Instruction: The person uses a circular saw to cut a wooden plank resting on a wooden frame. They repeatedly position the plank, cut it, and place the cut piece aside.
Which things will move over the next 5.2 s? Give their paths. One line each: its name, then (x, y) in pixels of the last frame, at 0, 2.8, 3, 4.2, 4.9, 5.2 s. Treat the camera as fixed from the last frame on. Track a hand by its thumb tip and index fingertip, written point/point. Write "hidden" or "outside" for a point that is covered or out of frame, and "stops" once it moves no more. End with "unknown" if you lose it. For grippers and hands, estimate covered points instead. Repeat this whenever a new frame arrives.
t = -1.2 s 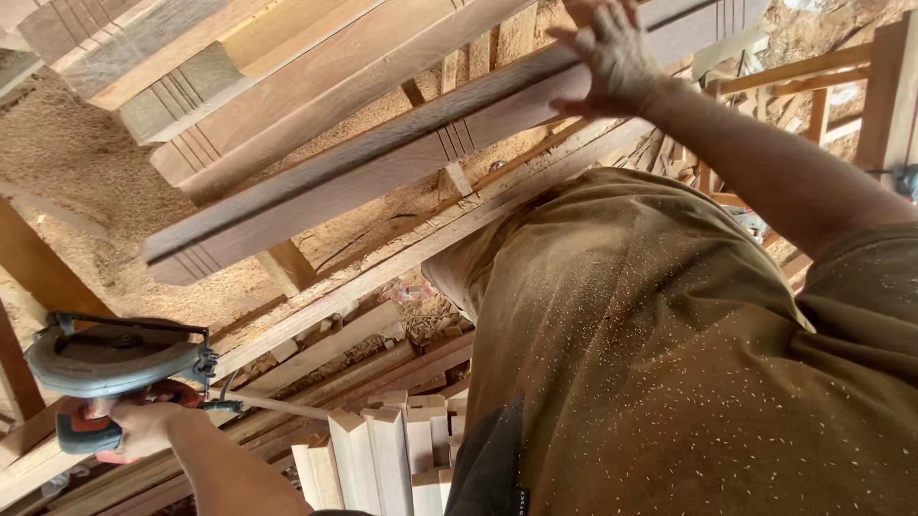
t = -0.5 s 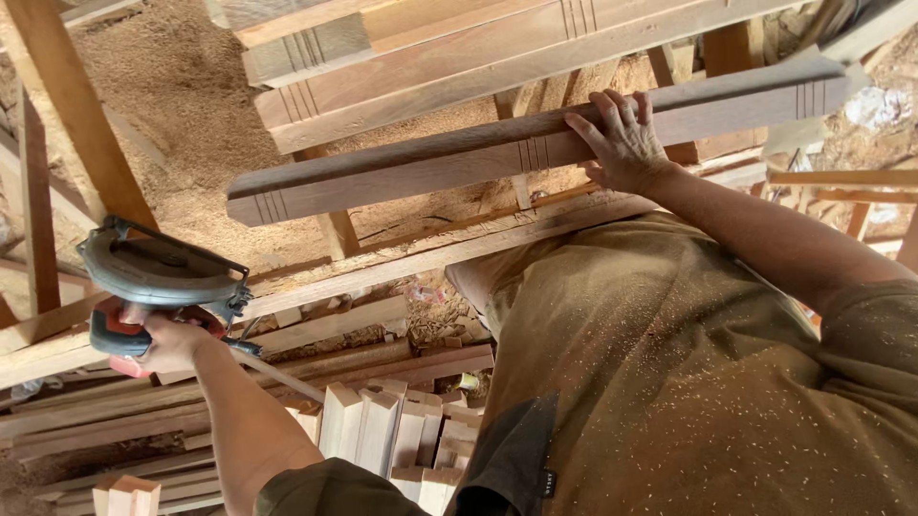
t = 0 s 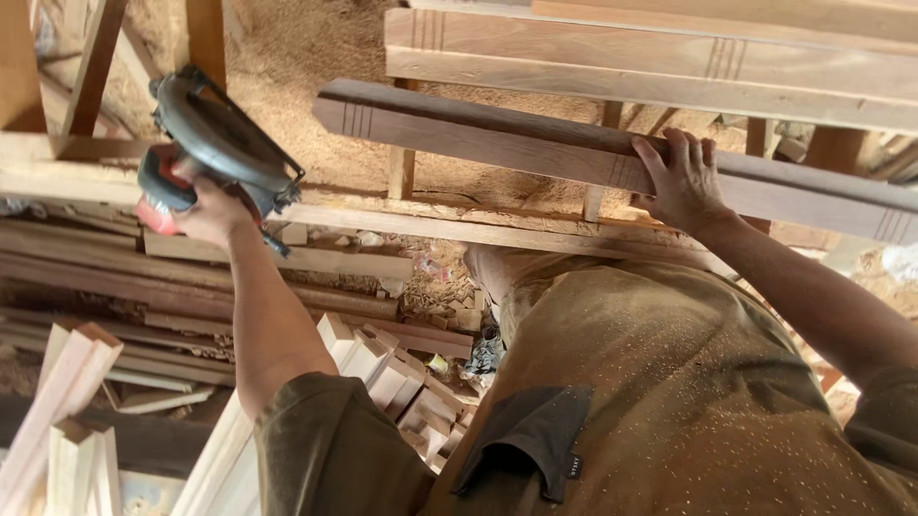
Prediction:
red and gray circular saw: (218, 158) hidden (245, 165) (219, 162) stops
long grooved wooden plank: (624, 161) (581, 150) (605, 158) (630, 157) (650, 159) (643, 170)
right hand: (634, 204)/(637, 139) (629, 197)/(622, 137) (629, 199)/(625, 138) (767, 155)/(767, 159) (806, 156)/(808, 171) (809, 182)/(825, 197)

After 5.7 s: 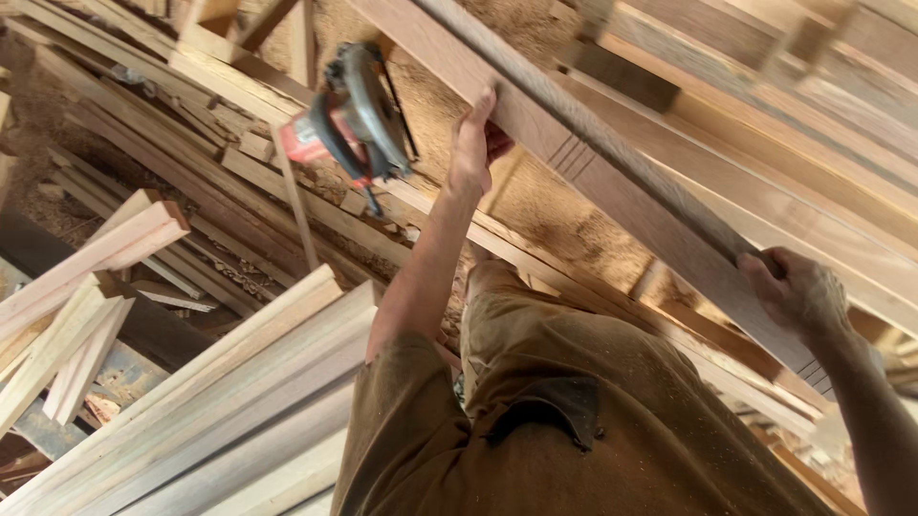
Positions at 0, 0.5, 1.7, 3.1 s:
red and gray circular saw: (356, 126) (356, 126) (344, 121) (338, 113)
long grooved wooden plank: (578, 148) outside outside outside
left hand: (490, 94)/(501, 101) outside (269, 73)/(280, 77) outside
right hand: (748, 263)/(754, 271) (492, 29)/(515, 66) outside (467, 100)/(478, 78)

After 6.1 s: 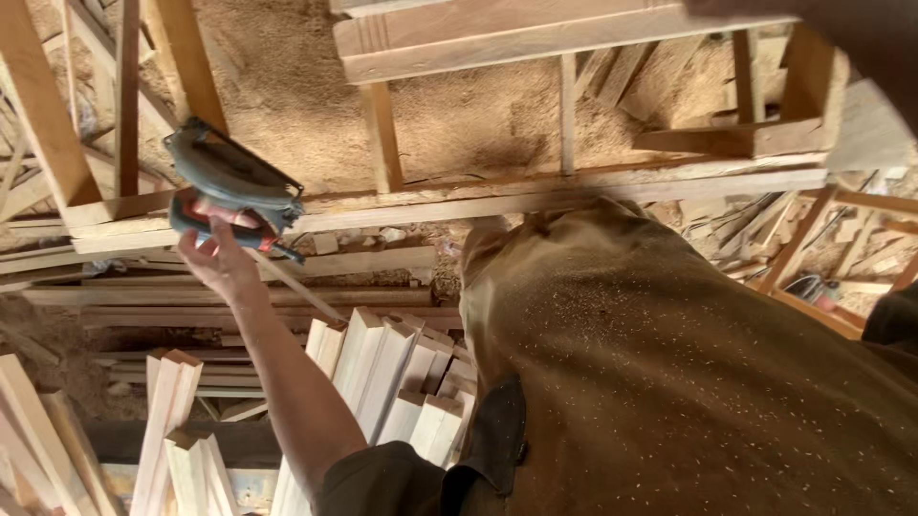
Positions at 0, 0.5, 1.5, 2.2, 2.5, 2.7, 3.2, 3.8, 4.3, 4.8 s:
red and gray circular saw: (234, 189) (231, 188) (227, 188) (255, 172) (261, 174) (260, 174) (255, 173) (252, 168) (246, 156) (224, 155)
short grooved wooden plank: hidden (466, 146) (417, 117) stops
left hand: (211, 220)/(190, 230) (174, 212)/(167, 232) (173, 199)/(160, 181) (204, 184)/(195, 169) (207, 187)/(198, 171) (208, 192)/(196, 173) (208, 190)/(194, 171) (204, 185)/(188, 165) (191, 172)/(175, 153) (165, 169)/(147, 147)
right hand: (681, 75)/(670, 8) (445, 174)/(421, 119) (403, 153)/(401, 82) (399, 152)/(400, 83) (400, 153)/(399, 82) (401, 155)/(400, 82) (398, 151)/(397, 84) (394, 154)/(393, 87) (394, 156)/(393, 86) (402, 136)/(425, 103)

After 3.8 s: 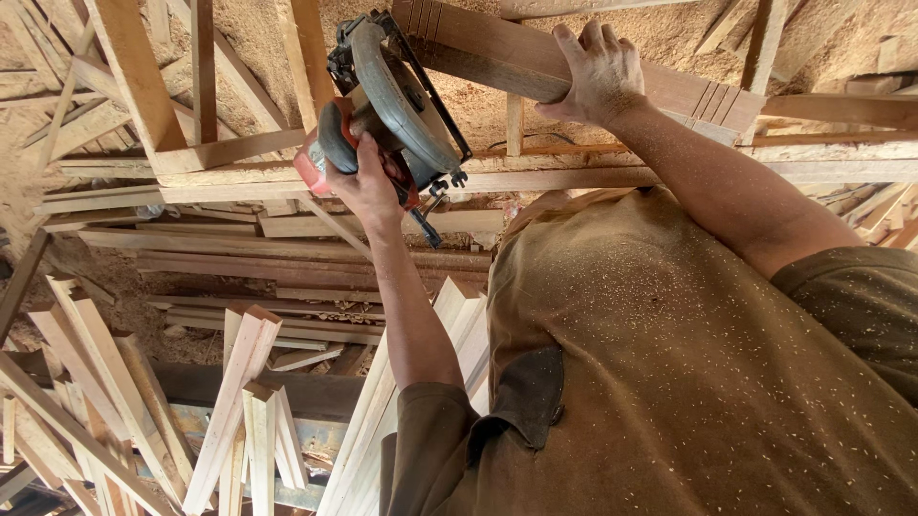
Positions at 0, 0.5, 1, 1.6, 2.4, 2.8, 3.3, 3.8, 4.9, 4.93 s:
red and gray circular saw: (384, 118) (378, 103) (358, 100) (360, 148) (398, 114) (402, 110) (396, 104) (396, 104) (379, 98) (379, 104)
short grooved wooden plank: (574, 69) (576, 66) (576, 64) (582, 97) (580, 62) (582, 63) (581, 70) (578, 80) (580, 93) (579, 92)
left hand: (364, 136)/(344, 112) (351, 121)/(331, 98) (331, 116)/(307, 90) (335, 183)/(300, 149) (384, 130)/(373, 111) (386, 125)/(375, 104) (376, 123)/(362, 98) (375, 123)/(353, 93) (351, 112)/(333, 82) (350, 117)/(332, 88)
right hand: (544, 108)/(562, 28) (546, 110)/(562, 26) (560, 87)/(582, 49) (589, 135)/(613, 87) (581, 109)/(589, 44) (580, 109)/(586, 46) (577, 116)/(578, 54) (573, 127)/(573, 63) (568, 132)/(564, 59) (567, 130)/(561, 55)

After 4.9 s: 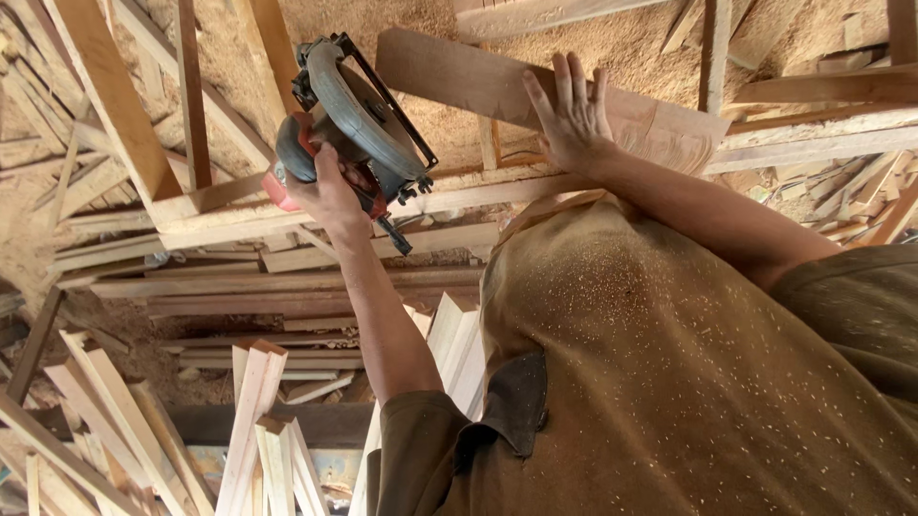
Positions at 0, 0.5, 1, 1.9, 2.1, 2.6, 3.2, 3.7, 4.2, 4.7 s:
red and gray circular saw: (351, 133) (348, 176) (361, 180) (358, 183) (358, 186) (364, 164) (368, 152) (373, 146) (368, 142) (346, 115)
short grooved wooden plank: (549, 100) (631, 56) (643, 20) (595, 87) (576, 79) (547, 71) (548, 76) (551, 84) stops
left hand: (324, 149)/(304, 123) (322, 197)/(290, 167) (335, 201)/(310, 172) (337, 207)/(315, 184) (341, 202)/(326, 181) (348, 169)/(340, 156) (353, 161)/(345, 147) (354, 164)/(338, 142) (345, 158)/(327, 135) (323, 123)/(316, 111)
right hand: (544, 137)/(526, 67) (619, 92)/(598, 15) outside (588, 134)/(587, 55) (573, 128)/(572, 51) (539, 115)/(542, 39) (540, 121)/(542, 46) (543, 127)/(544, 53) stops

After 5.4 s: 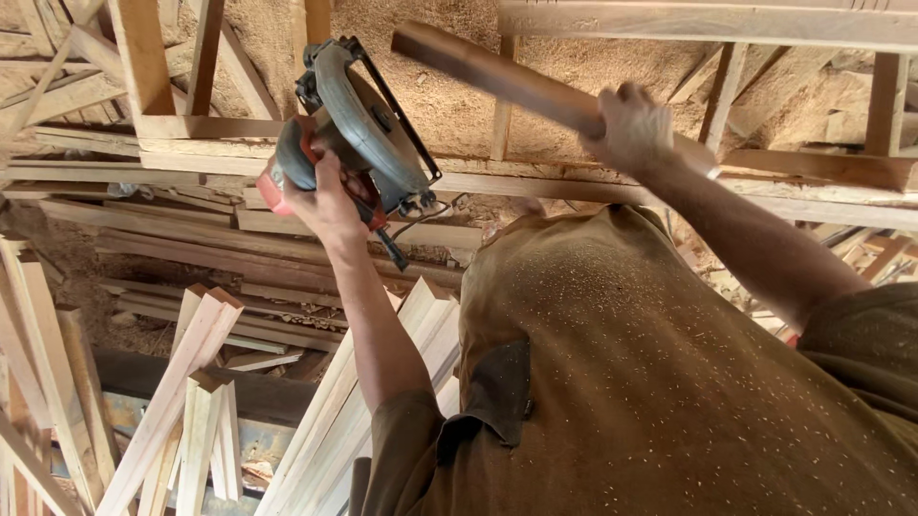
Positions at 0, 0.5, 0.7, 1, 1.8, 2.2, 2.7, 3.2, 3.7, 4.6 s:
red and gray circular saw: (351, 139) (359, 151) (370, 135) (386, 106) (385, 99) (376, 83) (338, 129) (341, 136) (341, 138) (320, 131)
short grooved wooden plank: (556, 100) (559, 92) (558, 86) (559, 88) (563, 105) (568, 109) (564, 101) (579, 94) (590, 93) outside
left hand: (330, 163)/(308, 129) (341, 165)/(326, 140) (355, 147)/(342, 122) (367, 113)/(362, 97) (362, 110)/(356, 91) (356, 88)/(348, 67) (313, 136)/(298, 116) (329, 154)/(317, 143) (347, 167)/(335, 156) (349, 163)/(341, 160)
right hand: (585, 135)/(610, 105) (563, 141)/(575, 81) (564, 139)/(576, 76) (562, 145)/(573, 78) (567, 156)/(571, 94) (569, 160)/(575, 100) (572, 156)/(580, 93) (588, 158)/(600, 84) (629, 167)/(621, 84) outside

